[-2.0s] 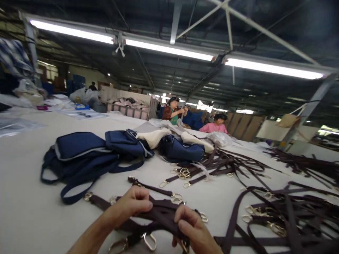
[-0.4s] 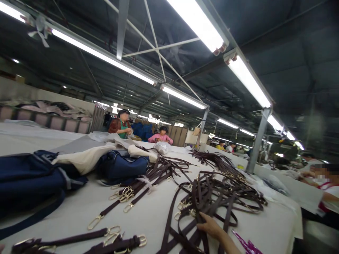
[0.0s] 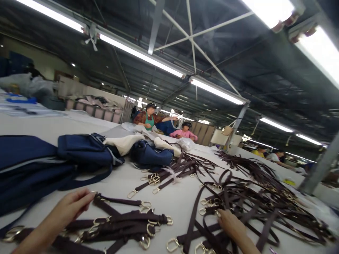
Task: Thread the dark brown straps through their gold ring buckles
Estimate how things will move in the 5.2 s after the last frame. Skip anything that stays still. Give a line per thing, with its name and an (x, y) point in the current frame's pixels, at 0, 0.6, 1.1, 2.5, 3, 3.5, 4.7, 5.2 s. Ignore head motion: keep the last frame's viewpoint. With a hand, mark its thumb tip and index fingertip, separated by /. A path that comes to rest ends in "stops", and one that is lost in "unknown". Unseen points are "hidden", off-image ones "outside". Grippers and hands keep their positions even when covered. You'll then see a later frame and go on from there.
long dark brown strap: hidden hidden hidden outside outside (174, 245) hidden (149, 227)
short brown strap with gold ring buckle: hidden hidden hidden hidden hidden hidden (136, 212) (141, 222)
left hand: (99, 193)/(89, 204) (107, 211)/(103, 220) (115, 223)/(118, 220) (117, 226)/(123, 234) unknown
right hand: (218, 217)/(215, 215) (159, 192)/(155, 185) (152, 199)/(154, 201) unknown

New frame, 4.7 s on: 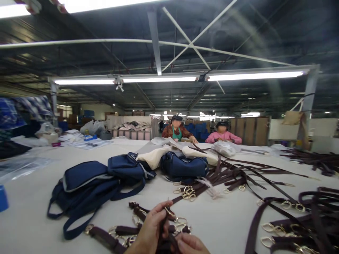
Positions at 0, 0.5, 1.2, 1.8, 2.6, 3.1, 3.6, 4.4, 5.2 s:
long dark brown strap: hidden (180, 242) outside outside (184, 249) (184, 249) (183, 248) (182, 242) (167, 235)
short brown strap with gold ring buckle: (164, 222) (171, 234) outside outside outside outside outside outside outside
left hand: (168, 211)/(170, 203) (170, 223)/(177, 225) outside outside outside outside/(185, 253) outside/(186, 253) (175, 251)/(182, 248) outside/(176, 238)

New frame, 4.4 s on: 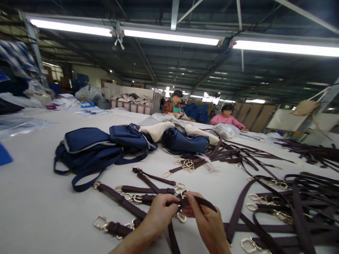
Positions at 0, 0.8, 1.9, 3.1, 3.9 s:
long dark brown strap: (184, 203) (173, 198) (191, 214) (185, 210) (178, 211)
short brown strap with gold ring buckle: (146, 221) (148, 218) (151, 219) (157, 213) (149, 211)
left hand: (177, 208)/(183, 206) (179, 215)/(182, 201) (180, 229)/(186, 226) (175, 214)/(180, 208) (166, 207)/(165, 202)
right hand: (187, 195)/(183, 196) (187, 202)/(185, 188) (188, 200)/(179, 190) (183, 204)/(181, 207) (185, 197)/(169, 198)

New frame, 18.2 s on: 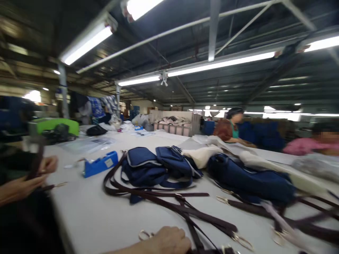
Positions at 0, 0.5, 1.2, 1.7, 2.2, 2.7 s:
short brown buckle straps bunch: hidden (118, 198) (95, 185) (125, 192) stops
short brown strap with gold clasp: hidden hidden (167, 246) (177, 235) (188, 229) (188, 229)
left hand: (183, 253)/(181, 247) (111, 190)/(111, 193) (108, 184)/(114, 174) (198, 243)/(206, 233) outside outside

